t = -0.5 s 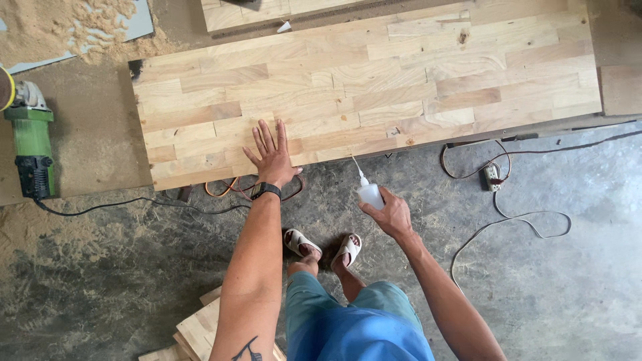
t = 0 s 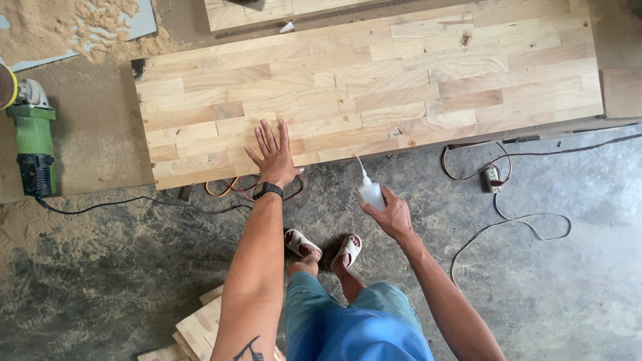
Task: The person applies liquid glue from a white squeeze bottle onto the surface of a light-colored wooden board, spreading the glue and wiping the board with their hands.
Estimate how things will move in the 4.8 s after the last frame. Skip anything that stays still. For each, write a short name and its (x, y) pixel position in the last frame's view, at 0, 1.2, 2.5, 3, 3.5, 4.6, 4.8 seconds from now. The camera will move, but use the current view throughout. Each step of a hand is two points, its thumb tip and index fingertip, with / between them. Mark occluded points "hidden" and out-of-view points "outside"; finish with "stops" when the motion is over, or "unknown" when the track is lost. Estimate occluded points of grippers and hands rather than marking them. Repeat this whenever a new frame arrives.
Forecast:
white squeeze glue bottle: (371, 195) (372, 187) (573, 187) outside outside hidden hidden
right hand: (362, 207)/(373, 197) (359, 201)/(373, 189) (536, 179)/(557, 183) (632, 49)/outside (609, 29)/outside outside outside

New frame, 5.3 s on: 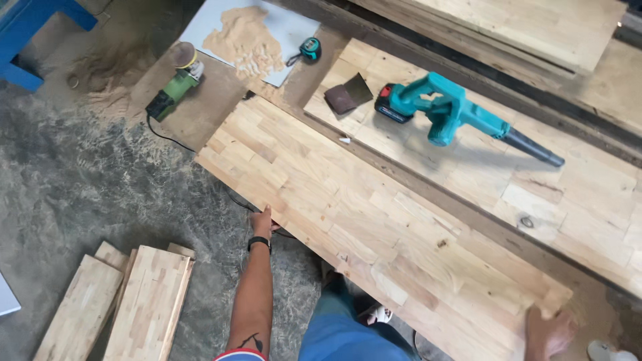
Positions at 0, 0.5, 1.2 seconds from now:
left hand: (269, 205)/(271, 215) (184, 145)/(175, 143) (169, 111)/(172, 98)
right hand: (536, 305)/(557, 312) (359, 250)/(371, 239) (229, 201)/(249, 195)

